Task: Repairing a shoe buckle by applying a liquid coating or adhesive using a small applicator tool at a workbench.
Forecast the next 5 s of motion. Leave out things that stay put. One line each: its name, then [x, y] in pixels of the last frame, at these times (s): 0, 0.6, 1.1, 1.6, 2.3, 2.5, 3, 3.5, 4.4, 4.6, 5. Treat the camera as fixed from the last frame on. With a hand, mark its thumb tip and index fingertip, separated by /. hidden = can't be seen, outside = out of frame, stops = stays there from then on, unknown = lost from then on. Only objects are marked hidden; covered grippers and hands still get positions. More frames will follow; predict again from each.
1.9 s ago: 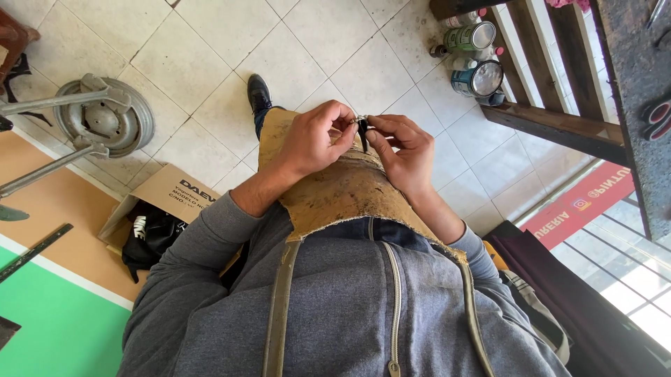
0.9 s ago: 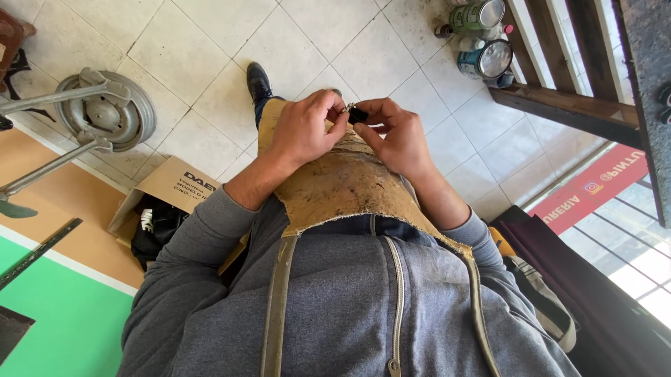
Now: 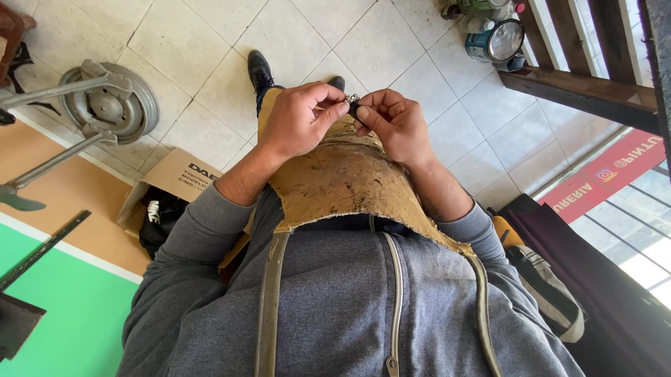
jeweled buckle with black strap: [352, 104] [352, 107] [355, 107] [355, 123] [372, 137] [377, 139] [359, 141] [360, 133] [372, 143] stops
left hand: [345, 104]/[343, 100] [345, 111]/[337, 105] [348, 109]/[347, 107] [360, 136]/[366, 104] [367, 150]/[373, 115] [369, 150]/[374, 121] [365, 140]/[365, 120] [352, 133]/[356, 123] [364, 136]/[371, 131] [361, 137]/[368, 129] [364, 133]/[369, 122]
right hand: [358, 111]/[358, 107] [347, 122]/[364, 103] [355, 117]/[360, 114] [355, 125]/[359, 126] [373, 138]/[368, 142] [375, 141]/[372, 142] [364, 141]/[364, 140] [373, 142]/[379, 120] [376, 146]/[382, 121] [377, 151]/[385, 120] [378, 142]/[381, 127]

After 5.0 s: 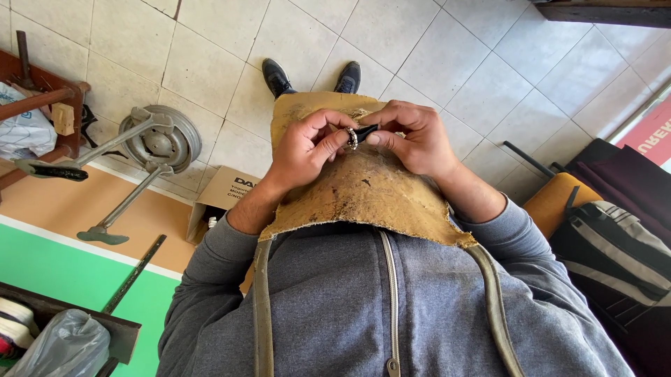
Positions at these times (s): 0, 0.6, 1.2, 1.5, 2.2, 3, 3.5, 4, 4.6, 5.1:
jeweled buckle with black strap: [355, 136] [357, 140] [358, 141] [356, 138] [357, 142] [365, 147] [362, 143] [361, 145] [361, 132] [362, 137]
left hand: [347, 132]/[352, 119] [350, 133]/[354, 124] [349, 136]/[352, 129] [347, 132]/[350, 124] [351, 134]/[353, 127] [356, 147]/[357, 128] [361, 144]/[359, 129] [358, 145]/[354, 139] [351, 136]/[350, 127] [354, 138]/[352, 129]
right hand: [365, 137]/[365, 121] [366, 138]/[365, 138] [363, 142]/[357, 124] [357, 142]/[347, 118] [359, 137]/[349, 125] [366, 144]/[364, 144] [366, 138]/[366, 136] [367, 140]/[369, 137] [381, 134]/[385, 129] [380, 135]/[382, 137]

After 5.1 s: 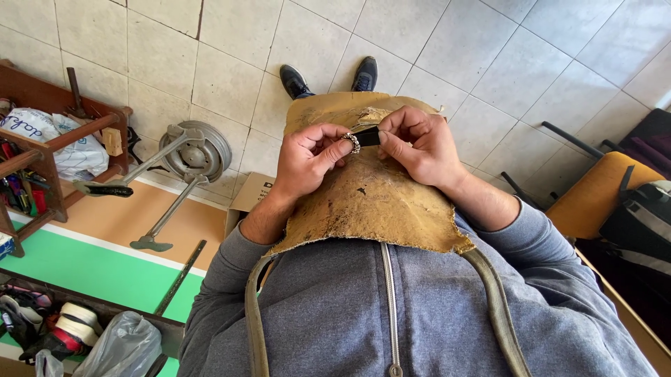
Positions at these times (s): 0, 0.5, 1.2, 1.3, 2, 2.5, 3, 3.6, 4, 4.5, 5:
jeweled buckle with black strap: [359, 140] [357, 139] [358, 139] [358, 140] [359, 146] [360, 144] [365, 145] [377, 135] [380, 129] [381, 131] [384, 132]
left hand: [350, 143]/[348, 133] [349, 139]/[350, 130] [353, 139]/[353, 127] [352, 140]/[352, 128] [355, 140]/[356, 134] [356, 141]/[357, 135] [354, 140]/[355, 132] [363, 136]/[368, 120] [368, 134]/[372, 125] [372, 128]/[372, 124] [377, 126]/[378, 121]
right hand: [376, 137]/[379, 138] [375, 139]/[377, 141] [370, 138]/[365, 129] [370, 138]/[365, 129] [369, 137]/[373, 142] [365, 137]/[361, 129] [368, 140]/[367, 137] [382, 132]/[377, 135] [382, 127]/[377, 127] [385, 129]/[382, 129] [389, 130]/[385, 130]

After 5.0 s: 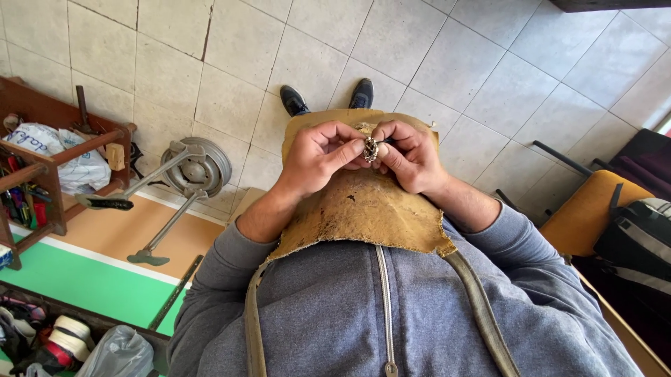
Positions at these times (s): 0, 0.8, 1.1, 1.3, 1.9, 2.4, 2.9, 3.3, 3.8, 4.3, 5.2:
jeweled buckle with black strap: [371, 150] [392, 89] outside outside outside outside outside outside stops
left hand: [364, 144]/[366, 139] [391, 91]/[388, 79] outside outside outside outside outside outside outside outside outside
right hand: [375, 148]/[372, 148] [403, 87]/[404, 78] outside outside outside outside outside outside outside outside outside

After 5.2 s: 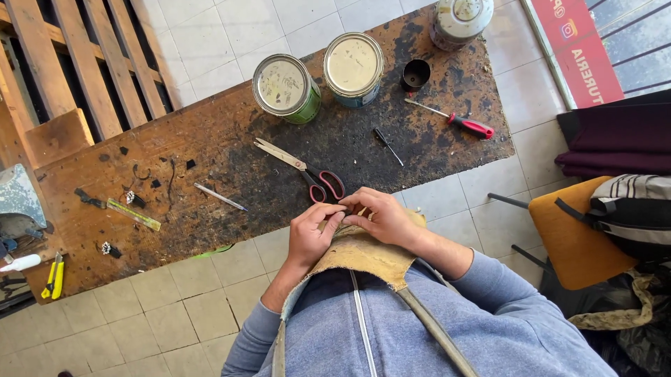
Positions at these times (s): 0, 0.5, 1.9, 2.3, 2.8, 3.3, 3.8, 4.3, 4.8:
dark leather piece: [347, 210] [336, 242] [207, 311] [193, 305] hidden hidden hidden hidden hidden
left hand: [343, 213]/[346, 210] [326, 245]/[328, 243] outside outside outside outside [90, 375]/[94, 361] [74, 319]/[75, 312] [138, 184]/[140, 177]
right hand: [344, 219]/[344, 205] [333, 249]/[337, 242] [189, 324]/[193, 320] [178, 312]/[183, 309] [217, 301]/[223, 296] [184, 318]/[191, 309] [194, 320]/[200, 311] [175, 298]/[182, 293] [201, 163]/[199, 156]

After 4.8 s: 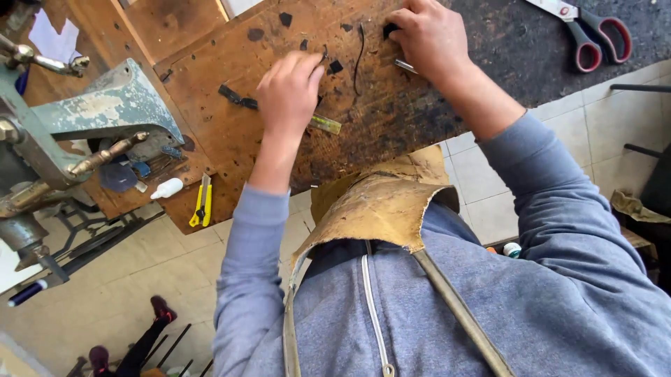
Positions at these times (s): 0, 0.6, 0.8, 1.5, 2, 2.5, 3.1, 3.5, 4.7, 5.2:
black leather scraps: [360, 54] [357, 65] [356, 69] [425, 104] [404, 158] [373, 236] hidden hidden hidden hidden
left hand: [320, 66]/[320, 56] [335, 54]/[329, 58] [278, 20]/[273, 14] [293, 30]/[293, 29] [402, 159]/[404, 158] [356, 246]/[357, 241] [311, 321]/[310, 312] [297, 309]/[298, 300] [429, 142]/[427, 128] [449, 110]/[445, 83]
right hand: [393, 31]/[392, 19] [373, 61]/[353, 52] [374, 50]/[371, 47] [437, 116]/[435, 105] [411, 160]/[401, 151] [386, 235]/[381, 227] [309, 200]/[322, 186] [324, 266]/[321, 258] unknown

